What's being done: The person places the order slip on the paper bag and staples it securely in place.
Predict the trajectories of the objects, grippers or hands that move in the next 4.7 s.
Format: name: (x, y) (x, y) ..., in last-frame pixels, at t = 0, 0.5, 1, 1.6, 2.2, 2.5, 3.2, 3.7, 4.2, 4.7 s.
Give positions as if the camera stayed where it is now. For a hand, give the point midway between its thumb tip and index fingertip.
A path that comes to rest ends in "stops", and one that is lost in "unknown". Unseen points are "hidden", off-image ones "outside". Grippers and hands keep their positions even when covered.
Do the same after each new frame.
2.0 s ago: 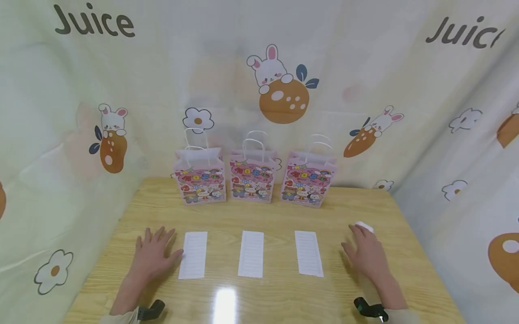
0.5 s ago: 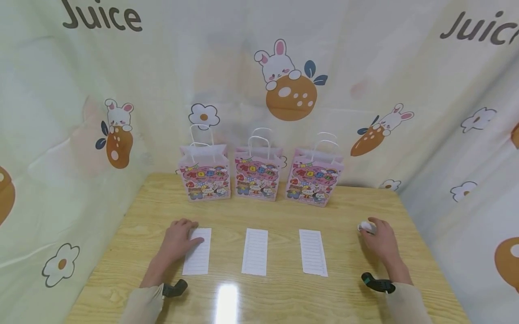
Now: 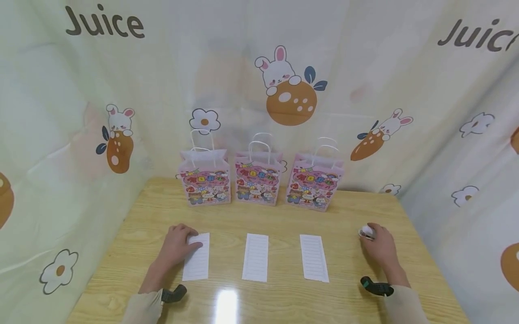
white paper order slip: (197, 257) (193, 259) (200, 245) (200, 211) (202, 181) (203, 179) (206, 177) (208, 176) (208, 180) (206, 191)
pink cartoon paper bag: (206, 180) (206, 180) (206, 180) (206, 180) (206, 180) (206, 180) (206, 180) (211, 177) (211, 181) (209, 195)
small white stapler: (367, 233) (366, 233) (363, 227) (332, 225) (307, 227) (309, 221) (314, 220) (312, 219) (313, 221) (314, 223)
left hand: (210, 236) (207, 239) (209, 221) (211, 195) (210, 170) (208, 167) (209, 164) (212, 162) (211, 166) (209, 177)
right hand: (370, 228) (369, 230) (367, 220) (329, 219) (307, 221) (309, 216) (314, 215) (312, 210) (284, 199) (239, 172)

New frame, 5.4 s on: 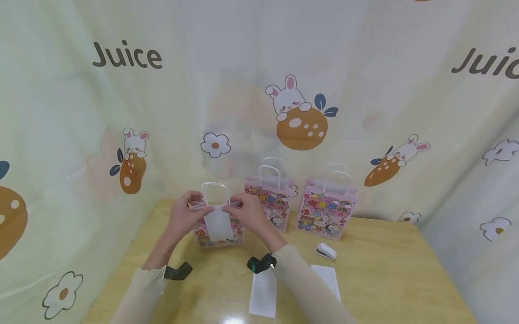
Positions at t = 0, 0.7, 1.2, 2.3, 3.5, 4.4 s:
left hand: (219, 202) (220, 203) (223, 206) (226, 211) stops
right hand: (234, 205) (236, 201) (239, 205) (241, 208) (319, 225) (328, 245)

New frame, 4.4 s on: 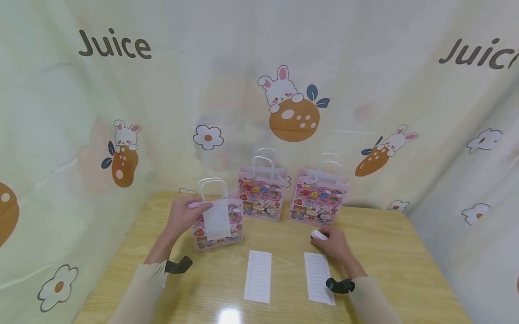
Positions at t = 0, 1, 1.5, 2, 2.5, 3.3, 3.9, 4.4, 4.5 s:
small white stapler: (319, 236) (281, 210) (238, 206) (220, 202) (216, 203) (217, 200) (218, 202) (225, 197) (233, 196)
right hand: (320, 233) (282, 209) (243, 204) (225, 202) (223, 203) (225, 202) (226, 204) (231, 193) (238, 194)

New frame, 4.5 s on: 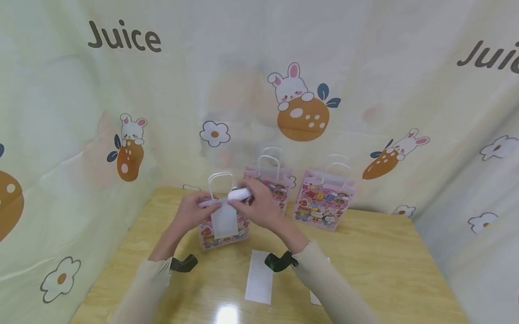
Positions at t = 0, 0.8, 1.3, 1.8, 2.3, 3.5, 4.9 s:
white paper order slip: (225, 220) (218, 211) (208, 196) stops
pink cartoon paper bag: (224, 223) (219, 214) (208, 199) stops
small white stapler: (239, 194) (292, 213) (326, 226) (345, 236) (352, 240) (353, 251) (355, 254)
left hand: (229, 203) (226, 195) (215, 181) (215, 176) (186, 171) (243, 249) (268, 252)
right hand: (243, 193) (293, 208) (325, 221) (346, 229) (351, 234) (356, 243) (298, 237)

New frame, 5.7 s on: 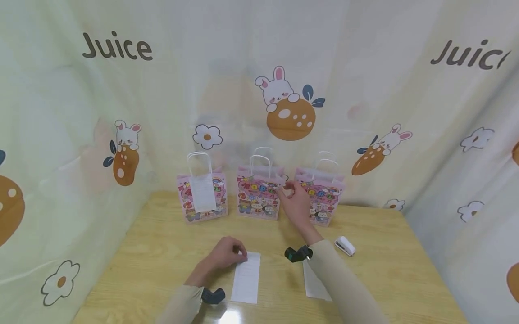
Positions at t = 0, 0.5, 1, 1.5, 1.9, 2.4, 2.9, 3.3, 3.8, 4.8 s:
white paper order slip: (247, 277) (239, 255) (245, 225) (244, 226) (248, 231) (249, 234) stops
pink cartoon paper bag: (259, 193) (258, 195) (260, 211) (255, 230) (252, 234) (252, 239) stops
left hand: (255, 255) (247, 228) (250, 211) (249, 209) (251, 212) (253, 215) (252, 211) (253, 215) stops
right hand: (288, 186) (285, 185) (288, 200) (285, 216) (283, 222) (269, 218) (270, 218) (270, 219) (270, 220) (346, 220)

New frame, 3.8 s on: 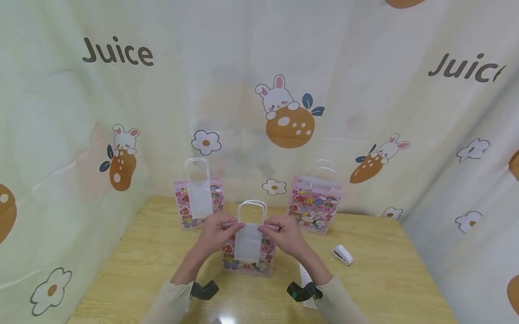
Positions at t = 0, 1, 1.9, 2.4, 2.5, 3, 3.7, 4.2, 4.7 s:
small white stapler: (343, 255) (343, 255) (343, 252) (344, 248) (341, 246) (310, 237) (271, 225) (257, 226) (254, 225)
right hand: (268, 227) (344, 228) (346, 249) (348, 243) (345, 240) (311, 231) (272, 225) (261, 225) (260, 222)

